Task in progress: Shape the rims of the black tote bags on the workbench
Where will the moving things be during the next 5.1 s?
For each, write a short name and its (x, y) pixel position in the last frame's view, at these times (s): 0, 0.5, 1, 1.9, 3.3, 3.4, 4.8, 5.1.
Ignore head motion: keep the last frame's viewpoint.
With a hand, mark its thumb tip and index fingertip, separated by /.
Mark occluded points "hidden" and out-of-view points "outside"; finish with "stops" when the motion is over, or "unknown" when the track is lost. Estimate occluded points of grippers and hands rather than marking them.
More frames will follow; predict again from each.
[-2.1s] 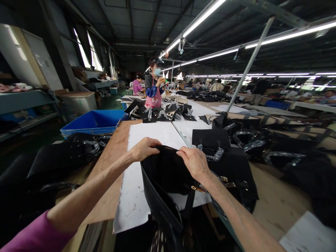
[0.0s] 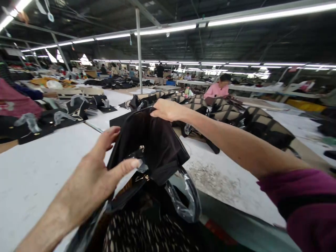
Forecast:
black tote bag with plastic-wrapped handles: (147, 154) (200, 160) (202, 154) (193, 148) stops
left hand: (136, 158)/(122, 130) (178, 151)/(182, 146) (186, 135)/(184, 136) (179, 136)/(179, 132) (149, 118)/(165, 119) (151, 118)/(166, 120) (177, 133)/(176, 130) (177, 131)/(176, 129)
right hand: (153, 116)/(157, 118) (213, 132)/(216, 136) (221, 138)/(221, 135) (193, 134)/(188, 130) (200, 130)/(200, 133) (199, 131)/(199, 133) (203, 129)/(206, 132) (203, 127)/(205, 131)

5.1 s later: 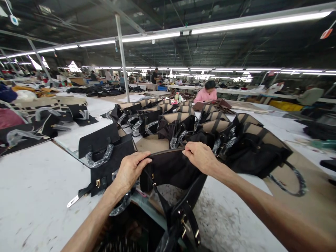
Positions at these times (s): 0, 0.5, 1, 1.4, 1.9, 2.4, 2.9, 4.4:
black tote bag with plastic-wrapped handles: (173, 185) (175, 184) (177, 188) (174, 185) (183, 195) (167, 190) (163, 190) (183, 191)
left hand: (150, 160)/(152, 155) (164, 154)/(163, 156) (174, 152)/(171, 154) (179, 155)/(179, 155) (173, 157)/(176, 160) (169, 157)/(170, 161) (169, 156)/(165, 161) (175, 153)/(171, 157)
right hand: (186, 151)/(189, 156) (186, 149)/(188, 154) (186, 150)/(188, 154) (193, 161)/(197, 154) (208, 161)/(199, 161) (196, 159)/(194, 159) (181, 158)/(178, 154) (194, 154)/(191, 156)

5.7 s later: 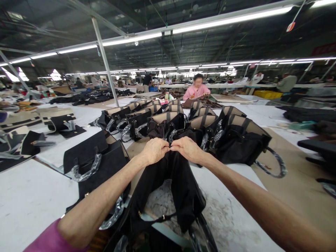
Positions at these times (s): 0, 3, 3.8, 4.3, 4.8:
black tote bag with plastic-wrapped handles: (165, 195) (177, 191) (179, 191) (176, 188) (175, 188)
left hand: (169, 149)/(165, 154) (144, 163)/(151, 159) (167, 160)/(164, 163) (167, 156)/(164, 162) (165, 155)/(162, 157)
right hand: (171, 148)/(175, 153) (227, 240)/outside (207, 167)/(205, 167) (205, 161)/(201, 160) (205, 159)/(199, 156)

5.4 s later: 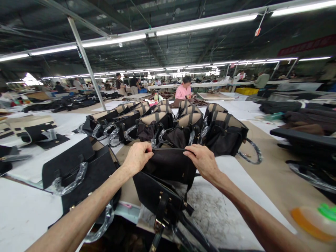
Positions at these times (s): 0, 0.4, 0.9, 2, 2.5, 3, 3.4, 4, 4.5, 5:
black tote bag with plastic-wrapped handles: (165, 185) (164, 184) (165, 186) (164, 181) (162, 187) (178, 183) (179, 192) (180, 196) (169, 197) (166, 200)
left hand: (150, 154)/(150, 156) (150, 153)/(150, 156) (149, 153)/(149, 155) (153, 152)/(156, 151) (151, 154)/(154, 153) (132, 170)/(134, 160) (152, 192)/(139, 171) (133, 183)/(145, 169) (137, 183)/(145, 170) (140, 179)/(145, 170)
right hand: (185, 152)/(184, 152) (172, 151)/(174, 153) (159, 150)/(163, 154) (190, 148)/(187, 149) (158, 155)/(162, 155) (170, 147)/(169, 148) (181, 156)/(181, 158) (195, 158)/(196, 158) (166, 159)/(156, 153) (155, 165)/(149, 166)

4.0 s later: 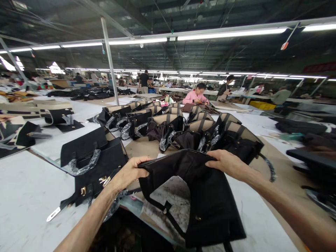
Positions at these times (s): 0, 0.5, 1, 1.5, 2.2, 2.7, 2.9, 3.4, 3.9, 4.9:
black tote bag with plastic-wrapped handles: (189, 196) (180, 195) (177, 197) (182, 200) (180, 195) (178, 196) (178, 196) (178, 196) (177, 193) (190, 194)
left hand: (147, 175)/(158, 164) (150, 175)/(158, 165) (153, 172)/(158, 165) (151, 168)/(155, 166) (154, 162)/(156, 160) (156, 163)/(157, 161) (155, 163)/(157, 162) (156, 162)/(157, 164) (173, 156)/(171, 151) (171, 157)/(176, 160)
right hand: (207, 163)/(207, 163) (179, 159)/(170, 151) (167, 162)/(162, 162) (177, 166)/(178, 167) (178, 152)/(178, 155) (177, 150)/(178, 150) (177, 149)/(179, 151) (176, 149)/(178, 151) (177, 147)/(178, 149) (204, 158)/(198, 158)

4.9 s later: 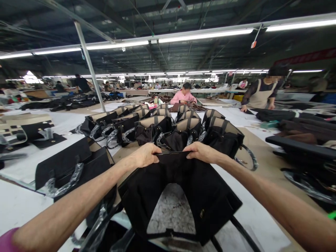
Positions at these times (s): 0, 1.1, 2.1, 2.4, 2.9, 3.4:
left hand: (156, 161)/(161, 164) (161, 156)/(158, 161) (160, 157)/(156, 162) (160, 157)/(156, 162) (162, 159)/(160, 160) (165, 154)/(161, 159)
right hand: (190, 158)/(184, 158) (181, 159)/(188, 161) (174, 155)/(175, 156) (168, 157)/(170, 155) (168, 154)/(173, 155) (173, 154)/(178, 158)

